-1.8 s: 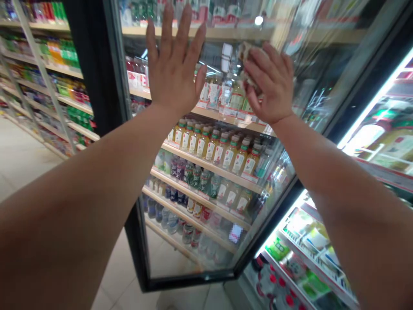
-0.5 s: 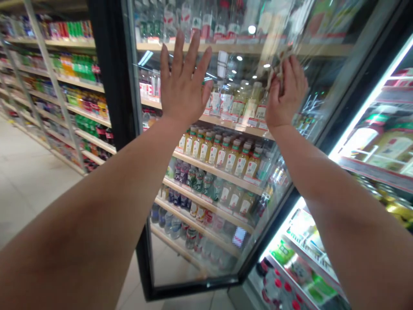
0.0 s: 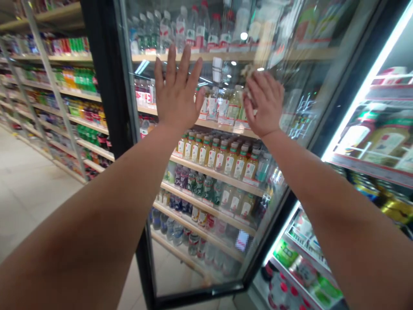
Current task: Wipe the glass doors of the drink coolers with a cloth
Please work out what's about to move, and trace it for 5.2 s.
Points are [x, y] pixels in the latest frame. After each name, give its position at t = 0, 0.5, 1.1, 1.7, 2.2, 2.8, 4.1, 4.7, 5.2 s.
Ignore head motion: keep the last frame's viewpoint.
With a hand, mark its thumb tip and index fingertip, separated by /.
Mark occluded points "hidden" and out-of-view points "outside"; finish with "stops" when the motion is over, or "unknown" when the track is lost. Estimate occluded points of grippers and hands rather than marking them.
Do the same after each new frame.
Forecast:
crumpled whitish cloth: [252, 84] [238, 99] [268, 89] [247, 94] [262, 93] [257, 93] [247, 84] [245, 107] [253, 116]
left hand: [208, 94]/[206, 58] [207, 94]/[207, 59] [210, 95]/[205, 58] [215, 95]/[207, 55] [207, 81]/[203, 48] [208, 85]/[205, 49] [200, 77]/[196, 35] [211, 90]/[192, 49] [221, 93]/[190, 46]
right hand: [246, 100]/[244, 81] [240, 113]/[232, 95] [262, 96]/[265, 74] [248, 108]/[246, 83] [256, 103]/[257, 79] [257, 103]/[258, 82] [244, 100]/[243, 73] [243, 123]/[240, 99] [248, 129]/[247, 106]

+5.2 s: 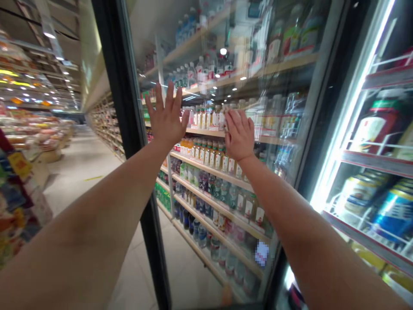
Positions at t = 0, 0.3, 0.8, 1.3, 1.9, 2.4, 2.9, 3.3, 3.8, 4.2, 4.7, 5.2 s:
crumpled whitish cloth: [230, 122] [236, 100] [224, 118] [219, 125] [224, 123] [217, 114] [223, 85] [217, 92] [194, 117] [191, 121] [186, 103] [200, 117]
left hand: [193, 112]/[179, 89] [193, 110]/[181, 87] [193, 111]/[179, 87] [191, 111]/[179, 87] [189, 111]/[179, 88] [188, 112]/[179, 86] [188, 111]/[179, 87] [189, 112]/[178, 87] [189, 116]/[186, 93] [200, 131]/[206, 125] [199, 117]/[202, 98] [206, 131]/[215, 122]
right hand: [227, 132]/[223, 116] [232, 114]/[228, 95] [221, 130]/[216, 112] [218, 136]/[211, 119] [224, 134]/[219, 116] [220, 124]/[209, 109] [223, 100]/[216, 81] [218, 104]/[210, 84] [212, 102]/[212, 70] [220, 119]/[222, 97] stops

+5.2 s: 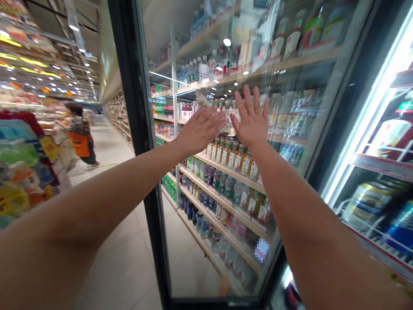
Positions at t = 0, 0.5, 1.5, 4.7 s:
crumpled whitish cloth: [210, 112] [217, 111] [208, 93] [215, 102]
left hand: [215, 125]/[225, 118] [223, 138]/[233, 125] [215, 119]/[227, 100] [216, 119]/[218, 90]
right hand: [231, 114]/[236, 93] [233, 115]/[235, 94] [240, 121]/[237, 99] unknown

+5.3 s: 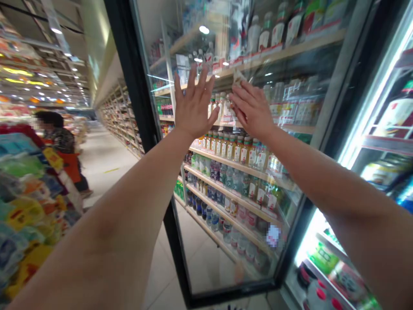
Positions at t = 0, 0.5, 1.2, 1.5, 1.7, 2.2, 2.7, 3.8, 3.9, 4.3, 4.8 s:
crumpled whitish cloth: [240, 88] [250, 69] [226, 87] [235, 82] [249, 78] [246, 80] [232, 92] [242, 88] [233, 93] [236, 89] [229, 97]
left hand: [221, 109]/[221, 76] [221, 107]/[217, 78] [219, 109]/[219, 79] [219, 110]/[220, 78] [218, 110]/[218, 79] [221, 110]/[216, 78] [219, 110]/[215, 79] [219, 110]/[219, 80] [219, 110]/[218, 80] [216, 111]/[216, 81] [219, 110]/[214, 81]
right hand: [234, 104]/[227, 89] [240, 92]/[239, 70] [227, 107]/[220, 88] [233, 98]/[229, 78] [236, 93]/[236, 74] [239, 96]/[236, 78] [230, 110]/[223, 91] [238, 104]/[232, 88] [232, 110]/[225, 94] [233, 109]/[228, 92] [230, 115]/[223, 98]

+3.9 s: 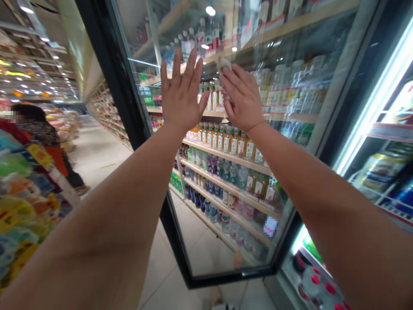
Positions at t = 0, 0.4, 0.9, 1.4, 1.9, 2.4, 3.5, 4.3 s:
crumpled whitish cloth: [227, 74] [231, 69] [223, 80] [238, 75] [241, 73] [217, 90] [286, 117] [285, 104]
right hand: [227, 96]/[218, 75] [228, 94]/[222, 73] [224, 101]/[217, 81] [231, 99]/[224, 80] [233, 98]/[229, 77] [222, 105]/[212, 87] [283, 124]/[283, 106] [277, 114]/[283, 91]

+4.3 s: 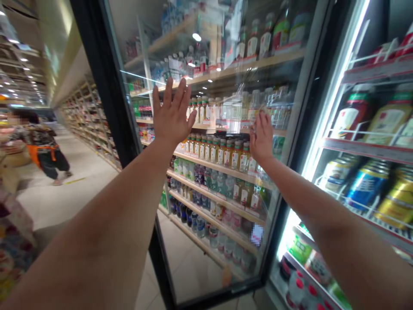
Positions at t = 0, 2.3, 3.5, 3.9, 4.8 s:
crumpled whitish cloth: [259, 122] [142, 108] [172, 73] [191, 88] [190, 81]
left hand: [198, 112]/[196, 86] [179, 136]/[174, 112] [206, 104]/[198, 77] [212, 119]/[211, 96] [221, 139]/[225, 111]
right hand: [254, 130]/[257, 112] [216, 122]/[222, 99] [215, 123]/[222, 100] [217, 122]/[223, 99] [218, 124]/[224, 100]

